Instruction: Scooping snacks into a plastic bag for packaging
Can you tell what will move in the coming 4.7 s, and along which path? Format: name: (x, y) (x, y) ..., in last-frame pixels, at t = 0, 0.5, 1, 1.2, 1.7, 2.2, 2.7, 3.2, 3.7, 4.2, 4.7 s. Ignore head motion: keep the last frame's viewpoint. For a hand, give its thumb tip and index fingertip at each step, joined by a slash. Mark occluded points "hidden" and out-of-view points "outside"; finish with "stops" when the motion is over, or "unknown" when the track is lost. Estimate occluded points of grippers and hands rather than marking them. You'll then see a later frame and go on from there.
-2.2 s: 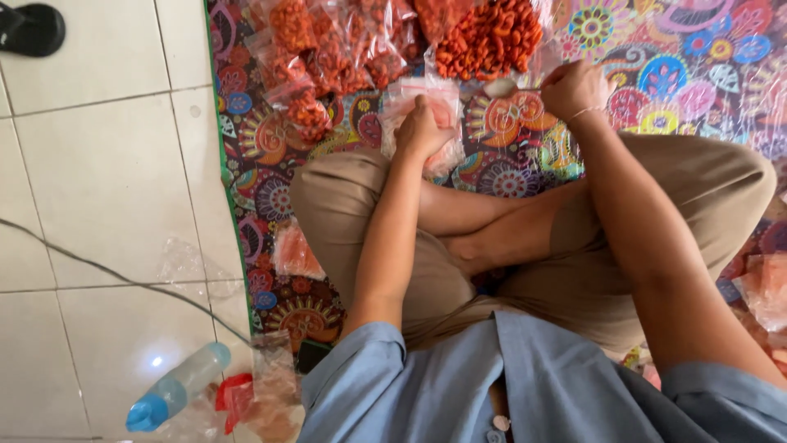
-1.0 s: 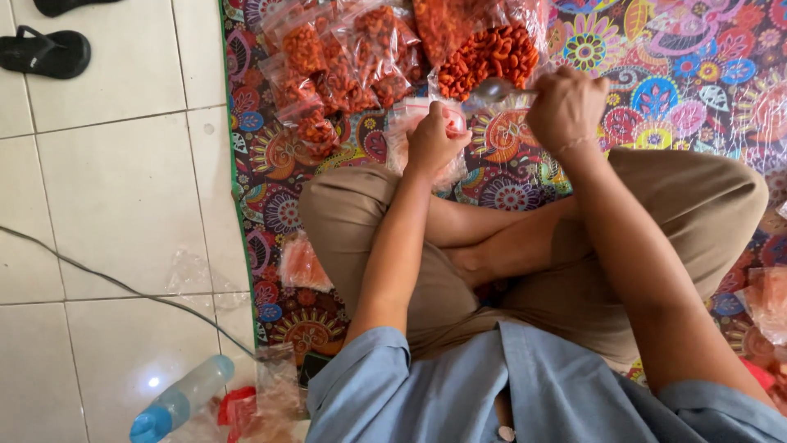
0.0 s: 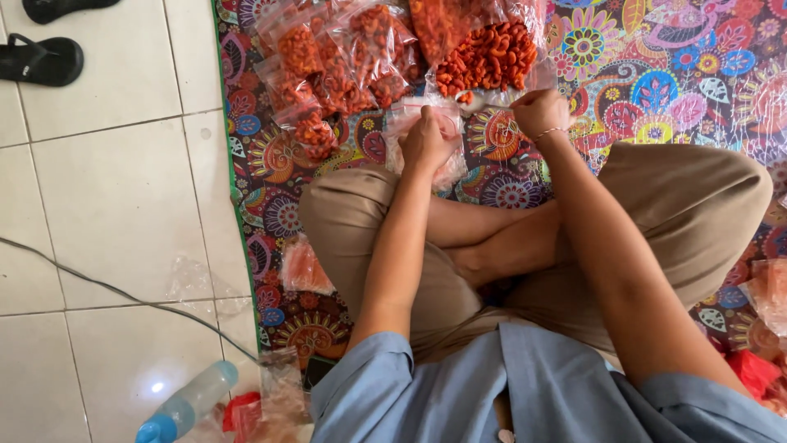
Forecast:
metal spoon: (486, 103) (495, 92) (486, 109) (491, 116) (504, 132) stops
small clear zip bag of red snacks: (445, 127) (448, 125) (465, 118) (489, 119) (482, 106) (482, 102) (473, 110) (480, 123) (484, 123) (476, 116) (478, 122)
left hand: (464, 139)/(436, 121) (462, 130)/(443, 118) (496, 123)/(462, 104) (512, 115)/(481, 96) (503, 131)/(481, 86) (487, 96)/(480, 70) (472, 94)/(470, 84) (478, 100)/(481, 96) (482, 100)/(485, 99) (472, 96)/(474, 98) (473, 100)/(476, 102)
right hand: (518, 107)/(511, 106) (533, 98)/(520, 103) (493, 116)/(491, 109) (497, 127)/(497, 104) (522, 82)/(517, 80) (504, 74)/(502, 74) (489, 89)/(489, 86) (482, 100)/(484, 94) (483, 103)/(485, 100) (493, 92)/(495, 94) (489, 98)/(490, 101)

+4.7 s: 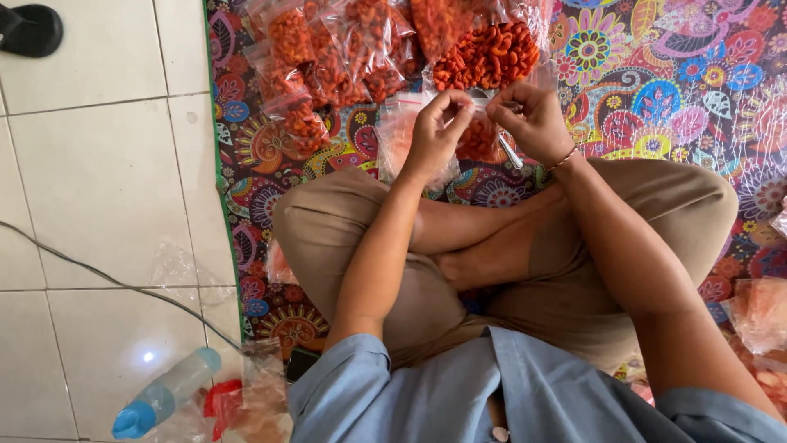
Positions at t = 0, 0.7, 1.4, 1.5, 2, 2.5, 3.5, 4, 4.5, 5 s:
small clear zip bag of red snacks: (476, 132) (480, 141) (474, 139) (476, 142) (470, 144) (466, 133) (474, 124) (335, 23) (327, 21) (327, 21)
left hand: (473, 109)/(475, 111) (479, 112)/(482, 114) (466, 108)/(469, 112) (472, 109)/(470, 109) (473, 120)/(462, 118) (469, 128)/(459, 111) (479, 131)/(472, 116) (336, 24)/(337, 34) (431, 132)/(416, 121) (425, 135)/(418, 130)
right hand: (490, 107)/(490, 109) (481, 120)/(479, 117) (489, 111)/(491, 110) (490, 117)/(486, 115) (492, 117)/(496, 116) (480, 139)/(481, 130) (482, 122)/(483, 120) (488, 124)/(483, 121) (481, 130)/(479, 121) (482, 131)/(484, 122)

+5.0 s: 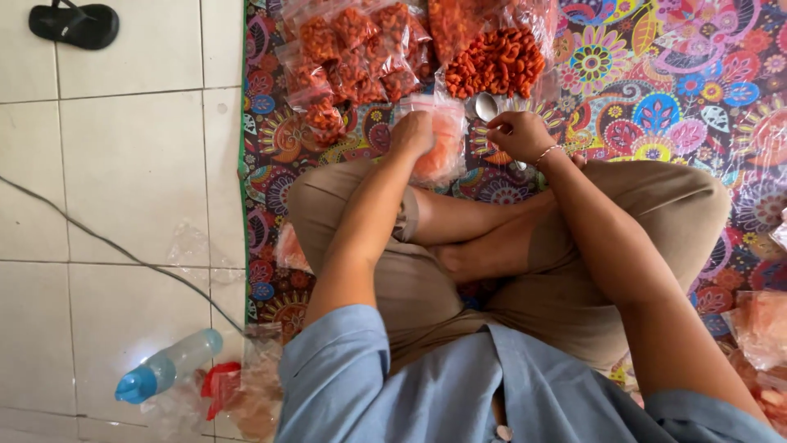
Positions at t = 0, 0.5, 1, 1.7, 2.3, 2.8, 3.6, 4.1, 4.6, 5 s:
metal spoon: (498, 127) (498, 127) (498, 127) (498, 127) (498, 127) (498, 127) (498, 127) (492, 122) (493, 100) (495, 98)
small clear zip bag: (438, 138) (432, 135) (435, 140) (470, 101) (483, 120) (477, 112) (477, 136) (445, 95) (430, 95) (448, 112)
left hand: (435, 137)/(428, 133) (448, 152)/(438, 141) (441, 142)/(441, 147) (447, 115)/(450, 119) (483, 108)/(486, 104) (489, 125)/(476, 95) (498, 167)/(495, 117) (469, 108)/(450, 77) (453, 101)/(426, 75) (464, 130)/(446, 97)
right hand: (488, 133)/(490, 125) (486, 141)/(483, 131) (453, 144)/(458, 136) (511, 85)/(500, 89) (501, 113)/(494, 90) (487, 113)/(486, 107) (483, 143)/(470, 125) (493, 137)/(510, 134) (525, 98)/(524, 98) (526, 99)/(525, 99)

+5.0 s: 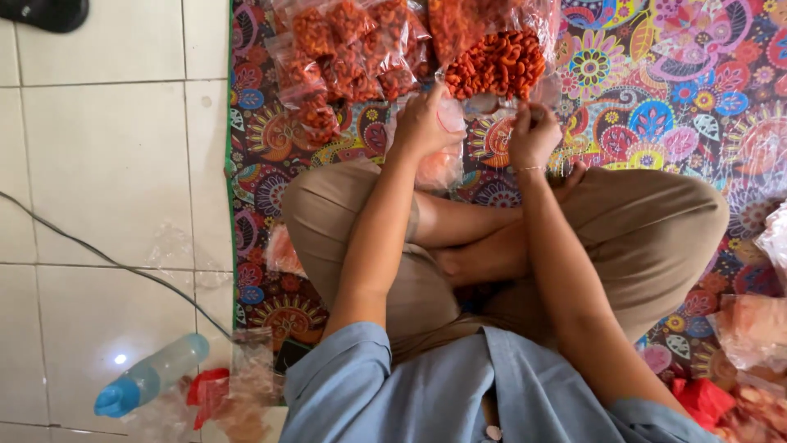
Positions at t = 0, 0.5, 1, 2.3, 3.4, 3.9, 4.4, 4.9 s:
metal spoon: (502, 106) (483, 106) (506, 113) (487, 101) (502, 99) (495, 119) (493, 116) (514, 123)
left hand: (464, 135)/(447, 100) (462, 145)/(443, 113) (458, 147)/(440, 112) (457, 146)/(440, 116) (460, 145)/(440, 116) (469, 147)/(444, 109) (459, 141)/(431, 103) (452, 154)/(429, 119)
right hand: (527, 105)/(525, 105) (512, 115)/(508, 117) (541, 108)/(530, 112) (515, 105)/(510, 109) (531, 105)/(524, 105) (522, 111)/(517, 115) (528, 117)/(518, 116) (534, 113)/(530, 120)

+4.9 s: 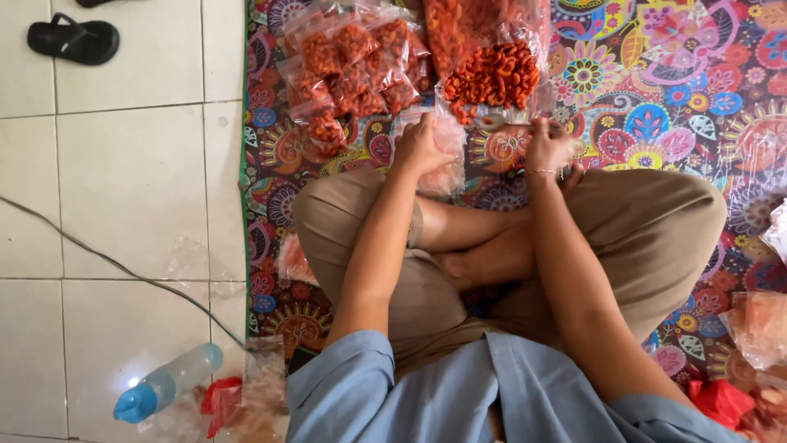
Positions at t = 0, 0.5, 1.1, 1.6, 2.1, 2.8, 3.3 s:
metal spoon: (516, 123) (495, 120) (488, 127) (522, 116) (492, 122) (478, 124) (541, 100)
small clear zip bag: (448, 135) (449, 136) (454, 131) (448, 122) (433, 119) (449, 133) (443, 122)
left hand: (457, 158)/(434, 126) (461, 158)/(438, 130) (472, 148)/(453, 114) (459, 139)/(440, 107) (448, 131)/(424, 102) (461, 147)/(439, 119) (462, 134)/(436, 98)
right hand: (536, 117)/(533, 124) (529, 123)/(522, 122) (515, 112)/(507, 118) (551, 107)/(545, 115) (515, 127)/(510, 129) (503, 118)/(496, 124) (566, 107)/(559, 106)

